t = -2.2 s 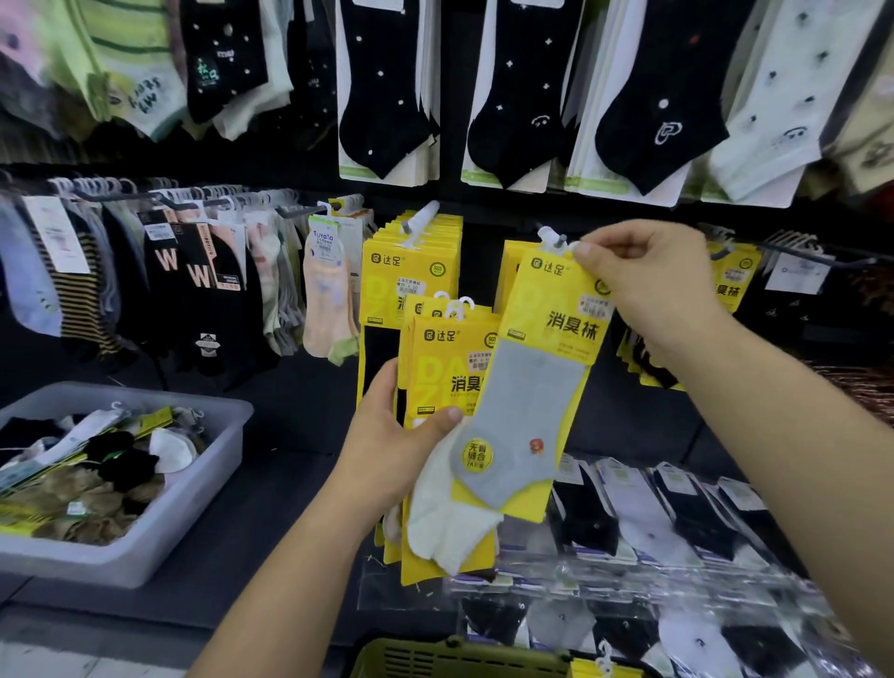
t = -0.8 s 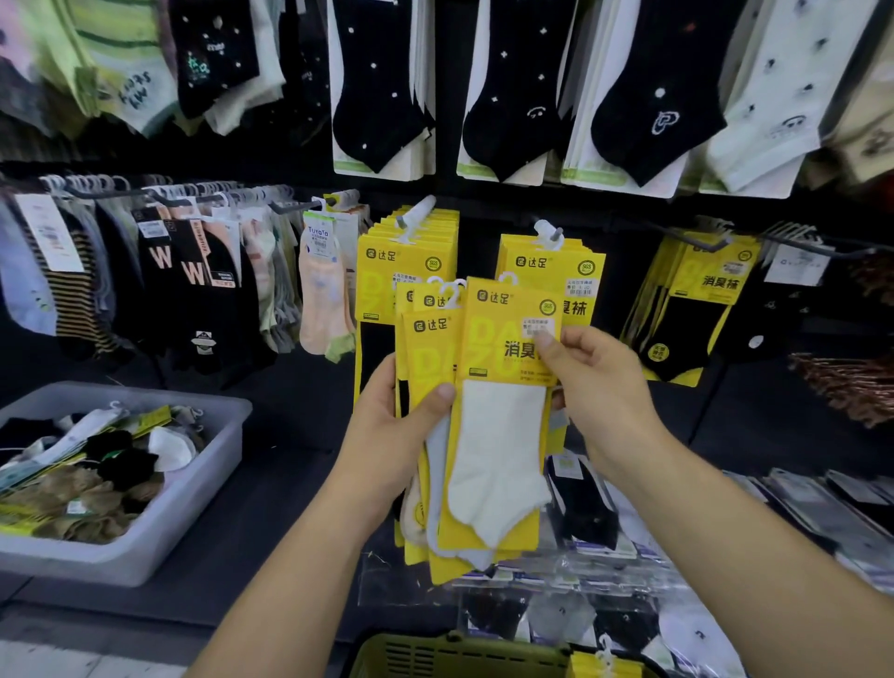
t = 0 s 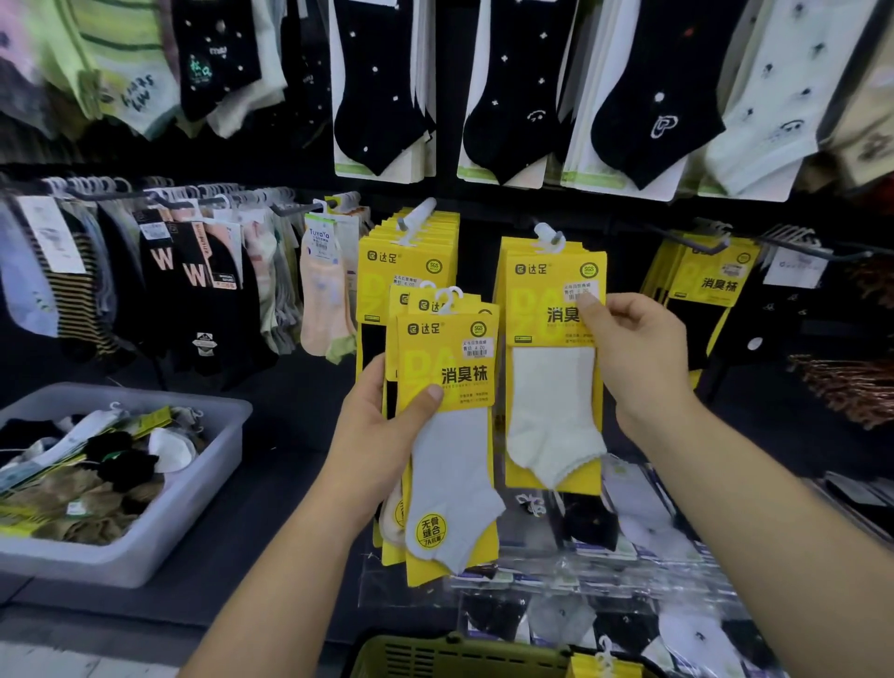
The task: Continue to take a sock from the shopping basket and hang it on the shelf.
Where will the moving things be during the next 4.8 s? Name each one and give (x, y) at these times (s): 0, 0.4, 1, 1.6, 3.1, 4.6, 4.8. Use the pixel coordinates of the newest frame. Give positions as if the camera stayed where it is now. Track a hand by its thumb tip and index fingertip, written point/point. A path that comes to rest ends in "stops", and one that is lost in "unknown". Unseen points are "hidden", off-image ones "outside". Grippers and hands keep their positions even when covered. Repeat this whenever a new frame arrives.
white socks on yellow card: (556, 370) (544, 351) (556, 292) hidden hidden hidden hidden
pale blue socks on yellow card: (450, 445) (454, 446) (502, 455) (542, 379) (541, 387) hidden hidden
beige socks on yellow card: (393, 510) (394, 516) (433, 461) (440, 429) (457, 438) (529, 354) (537, 388)
black socks on yellow card: hidden hidden (414, 391) (391, 390) (408, 394) (425, 417) (446, 425)
left hand: (433, 386)/(430, 360) (439, 385)/(434, 360) (452, 379)/(454, 358) (425, 373)/(432, 356) (445, 384)/(450, 368) (426, 386)/(431, 367) (453, 397)/(460, 376)
right hand: (586, 291)/(585, 305) (568, 319)/(589, 333) (526, 342)/(524, 350) (592, 282)/(585, 287) (519, 297)/(531, 321) (568, 255)/(565, 253) (501, 294)/(498, 306)

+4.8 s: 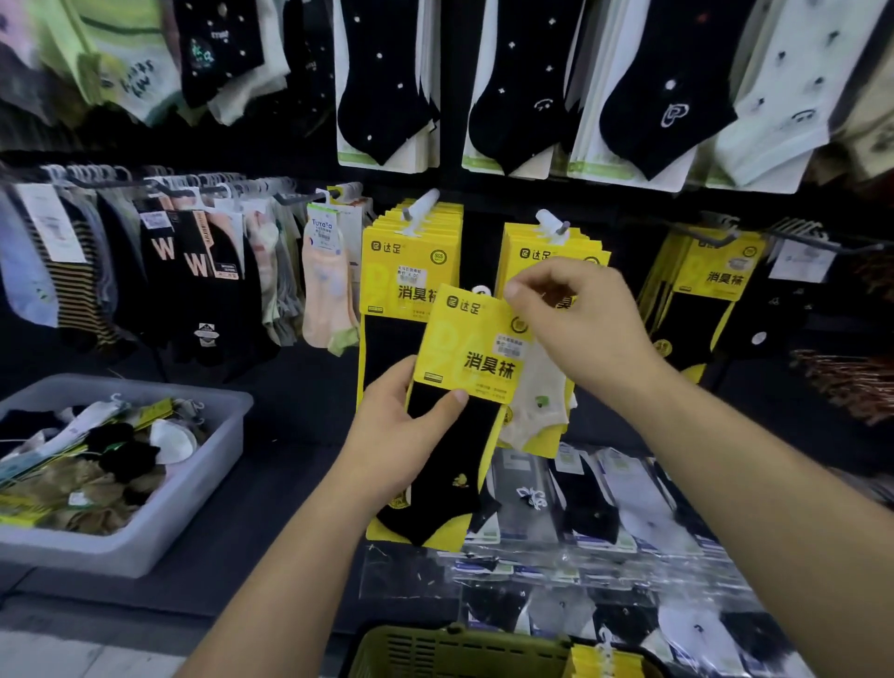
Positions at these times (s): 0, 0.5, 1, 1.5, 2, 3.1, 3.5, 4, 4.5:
black socks on yellow card: (451, 417) (514, 409) (541, 347) (545, 350) (543, 348) (539, 319) (539, 319) hidden hidden
left hand: (457, 389)/(465, 368) (496, 368)/(508, 360) (509, 329)/(510, 322) (542, 289)/(485, 273) (544, 268)/(503, 258) (486, 476)/(491, 491) outside outside outside
right hand: (507, 285)/(504, 297) (556, 274)/(554, 287) (573, 212)/(559, 223) (563, 304)/(601, 272) (572, 296)/(586, 273) (519, 562)/(515, 559) outside outside outside

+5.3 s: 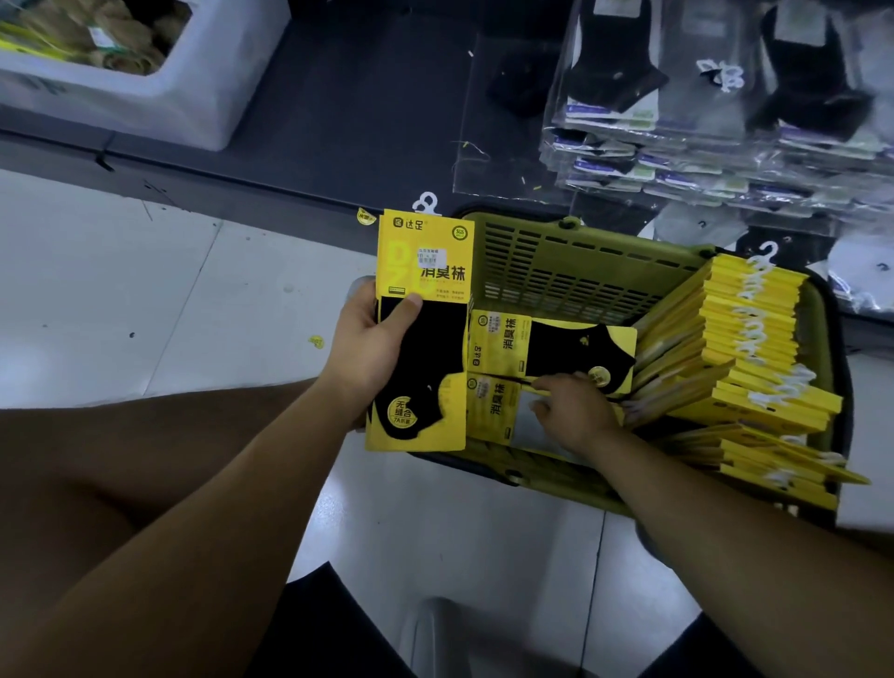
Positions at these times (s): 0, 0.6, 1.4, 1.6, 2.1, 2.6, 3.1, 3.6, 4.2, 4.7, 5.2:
gray socks on yellow card: (534, 422) (542, 413) (447, 340) (415, 333) (414, 326) (415, 327) (390, 394) (367, 394) (363, 391) (364, 391) (363, 401)
black socks on yellow card: (549, 352) (549, 352) (549, 352) (549, 352) (546, 350) (557, 321) (448, 333) (421, 319) (423, 312) (423, 313) (419, 325)
left hand: (415, 299)/(416, 293) (412, 300)/(420, 292) (447, 290)/(435, 282) (415, 292)/(406, 284) (414, 292)/(404, 282) (416, 286)/(406, 280) (421, 270)/(438, 280) (415, 285)/(405, 274) stops
right hand: (534, 398)/(535, 381) (530, 378)/(531, 379) (472, 296)/(478, 310) (526, 310)/(521, 313) (538, 337)/(548, 312) (553, 306)/(566, 297) (462, 288)/(479, 290) (531, 396)/(529, 392) (525, 405)/(527, 379) (529, 399)/(531, 379) (531, 399)/(529, 391)

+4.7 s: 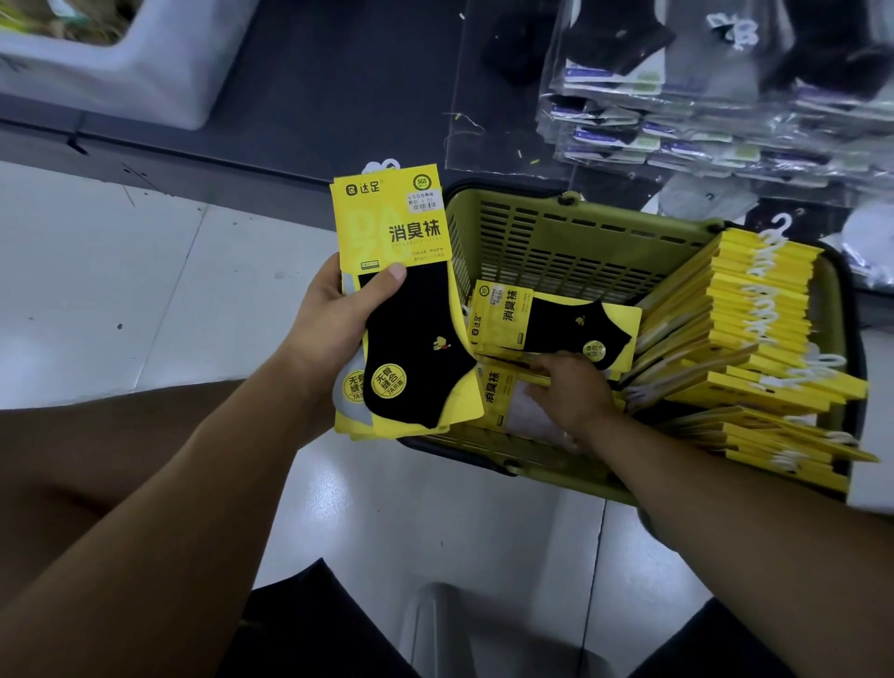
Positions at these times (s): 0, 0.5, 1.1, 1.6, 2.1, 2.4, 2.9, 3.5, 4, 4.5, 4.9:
gray socks on yellow card: (351, 384) (353, 389) (355, 391) (360, 398) (347, 395) (346, 392) (351, 389) (416, 358) (469, 229) outside hidden
black socks on yellow card: (408, 301) (405, 311) (402, 324) (365, 398) hidden hidden hidden hidden hidden hidden hidden
lilac socks on yellow card: (531, 408) (535, 409) (550, 264) (424, 316) (422, 308) (421, 305) (419, 309) (478, 293) (565, 147) hidden hidden
black socks on yellow card: (555, 327) (555, 327) (555, 327) (555, 327) (552, 327) (550, 332) (564, 300) (595, 264) outside hidden hidden
gray socks on yellow card: hidden hidden hidden hidden hidden hidden hidden (502, 290) (578, 138) hidden hidden
left hand: (401, 269)/(396, 257) (401, 273)/(395, 259) (401, 272)/(386, 268) (416, 274)/(402, 259) (412, 271)/(400, 260) (410, 272)/(400, 258) (408, 274)/(395, 263) (484, 187)/(446, 174) outside unknown
right hand: (529, 385)/(530, 364) (531, 385)/(529, 376) (581, 224)/(601, 238) (467, 270)/(472, 287) (537, 313)/(552, 287) (535, 319)/(547, 292) (557, 285)/(566, 271) (590, 216)/(570, 195) outside unknown

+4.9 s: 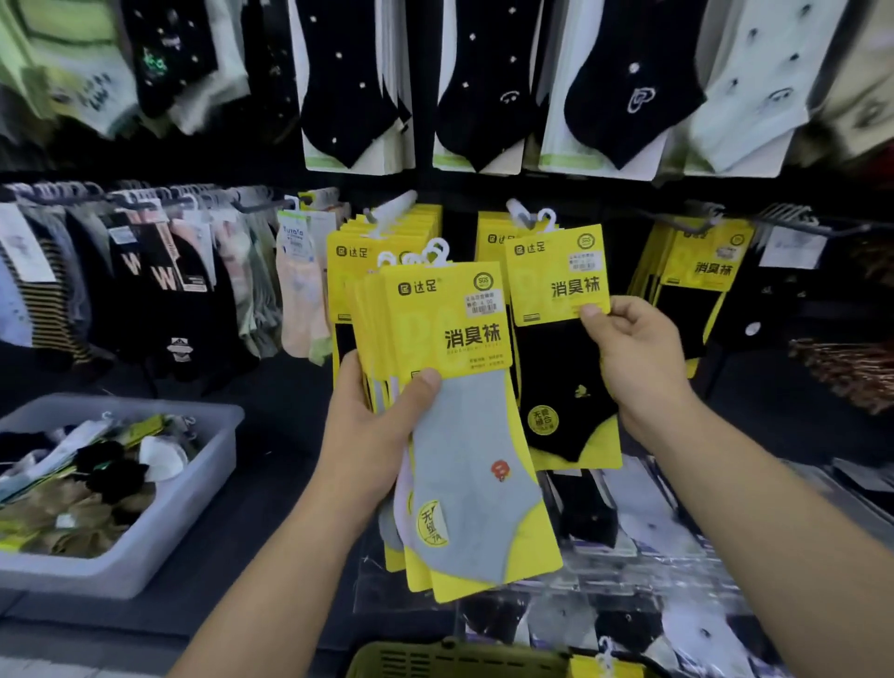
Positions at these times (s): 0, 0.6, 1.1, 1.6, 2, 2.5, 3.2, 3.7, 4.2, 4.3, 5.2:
gray socks on yellow card: (388, 524) (398, 519) (404, 525) (389, 526) (372, 532) (377, 533) (394, 534) (375, 536) (369, 535) (371, 532) (391, 532)
black socks on yellow card: hidden hidden hidden hidden hidden hidden hidden (397, 510) (387, 513) (388, 514) (410, 486)
lilac socks on yellow card: (404, 496) (410, 490) (419, 496) (431, 436) (439, 431) (441, 428) (470, 434) (550, 373) (535, 350) (526, 344) (530, 302)
black socks on yellow card: (563, 350) (529, 322) (520, 262) (520, 262) (520, 262) hidden hidden hidden hidden hidden hidden
gray socks on yellow card: (465, 426) (472, 426) (479, 433) (508, 425) (556, 349) (524, 335) (536, 293) hidden hidden hidden hidden
black socks on yellow card: hidden hidden hidden hidden hidden hidden hidden (448, 447) (444, 443) (445, 444) (474, 443)
left hand: (433, 373)/(409, 345) (438, 370)/(417, 344) (450, 374)/(422, 345) (443, 378)/(405, 352) (421, 381)/(391, 353) (427, 376)/(397, 353) (437, 378)/(414, 354) (421, 377)/(405, 349) (414, 374)/(400, 347) (414, 373)/(400, 347) (443, 375)/(407, 350)
right hand: (586, 306)/(581, 309) (542, 301)/(550, 318) (490, 338)/(505, 367) (527, 339)/(508, 346) (591, 289)/(573, 298) (552, 292)/(549, 308) (481, 360)/(490, 371) (586, 293)/(567, 302) (562, 288)/(550, 300) (551, 290)/(543, 306) (492, 352)/(484, 362)

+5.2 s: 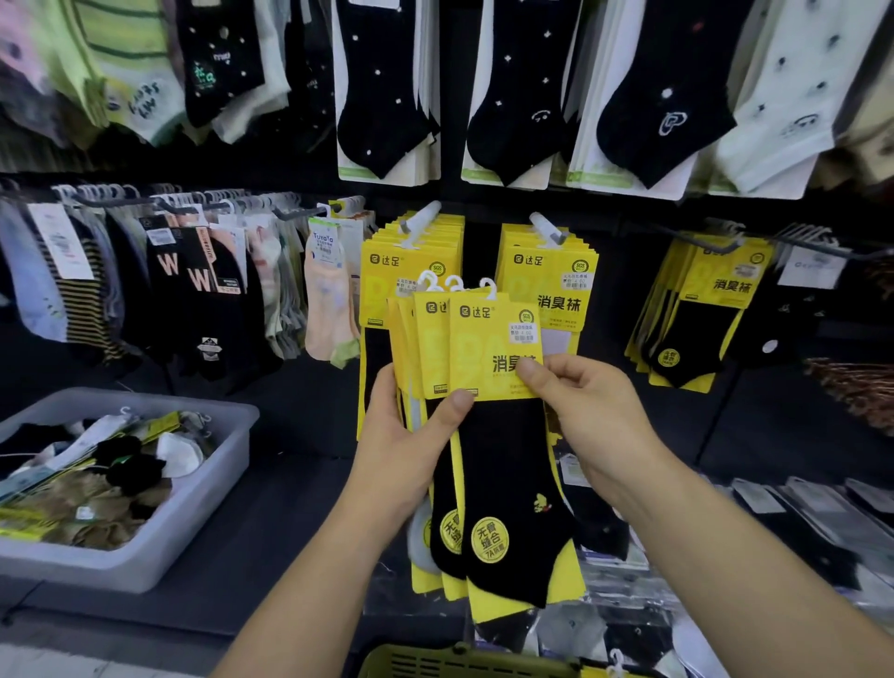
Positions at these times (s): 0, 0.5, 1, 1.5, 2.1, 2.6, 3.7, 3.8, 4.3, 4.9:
gray socks on yellow card: (420, 534) (404, 533) (399, 537) (409, 539) (420, 424) (395, 511) (418, 481) (418, 482) (432, 464) (428, 445)
black socks on yellow card: (444, 489) (462, 431) (460, 434) (481, 451) (491, 462) (541, 370) (548, 283) (548, 283) (548, 283) hidden
black socks on yellow card: (508, 450) (580, 374) (544, 351) (553, 285) (553, 285) hidden hidden hidden hidden hidden
beige socks on yellow card: hidden hidden hidden (425, 360) (448, 361) (458, 438) (497, 452) (497, 452) (505, 472) (536, 370)
left hand: (475, 383)/(437, 357) (443, 383)/(426, 356) (445, 386)/(428, 356) (473, 400)/(434, 367) (479, 413)/(448, 374) (445, 391)/(426, 359) (466, 380)/(433, 360) (460, 385)/(431, 361) (475, 412)/(448, 378) (442, 392)/(419, 358)
right hand: (520, 362)/(512, 372) (613, 303)/(608, 302) (587, 308)/(600, 319) (507, 342)/(510, 345) (537, 315)/(534, 323) (566, 227)/(568, 229) (502, 351)/(511, 356) (513, 357)/(521, 353) (526, 317)/(526, 325) (578, 225)/(570, 236)

